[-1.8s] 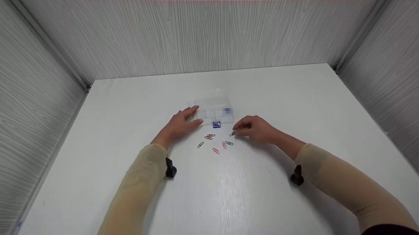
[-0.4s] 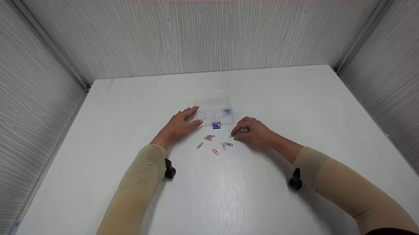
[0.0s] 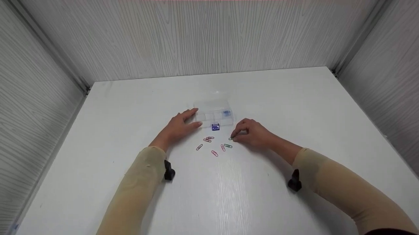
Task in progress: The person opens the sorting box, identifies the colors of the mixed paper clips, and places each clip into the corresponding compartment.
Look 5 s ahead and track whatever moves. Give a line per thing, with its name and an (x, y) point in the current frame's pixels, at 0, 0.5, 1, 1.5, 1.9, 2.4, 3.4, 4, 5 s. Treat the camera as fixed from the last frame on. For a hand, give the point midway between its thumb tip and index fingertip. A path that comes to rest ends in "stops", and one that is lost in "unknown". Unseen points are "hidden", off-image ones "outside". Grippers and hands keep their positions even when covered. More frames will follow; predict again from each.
green paper clip: (231, 138) (232, 140) (232, 140) (232, 141) (233, 141) (233, 140) (234, 130) (227, 115) (218, 113)
right hand: (230, 136) (231, 137) (231, 137) (230, 137) (231, 138) (232, 138) (233, 128) (226, 113) (215, 105)

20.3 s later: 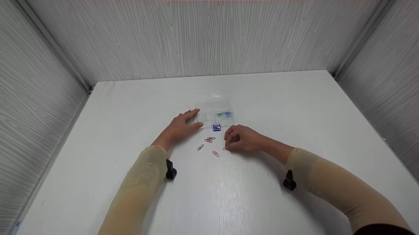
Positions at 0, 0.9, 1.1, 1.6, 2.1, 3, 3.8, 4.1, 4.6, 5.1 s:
pink paper clip: (225, 149) (224, 147) (223, 144) (224, 145) (224, 148) (224, 149) (223, 129) (217, 115) (211, 113) (211, 116)
right hand: (224, 145) (223, 144) (223, 144) (222, 143) (223, 144) (223, 145) (221, 126) (216, 112) (209, 106) (211, 119)

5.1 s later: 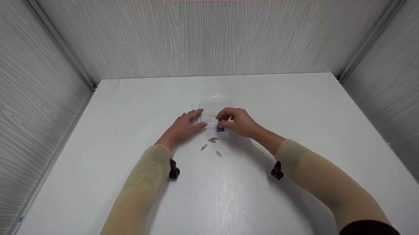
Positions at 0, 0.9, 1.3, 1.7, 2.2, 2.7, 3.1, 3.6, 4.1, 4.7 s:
pink paper clip: (219, 154) (219, 154) (219, 154) (219, 154) (219, 154) (220, 154) (220, 154) (221, 155) (219, 121) (216, 112)
right hand: (215, 119) (216, 148) (216, 150) (215, 151) (216, 152) (217, 150) (217, 149) (219, 149) (218, 118) (215, 108)

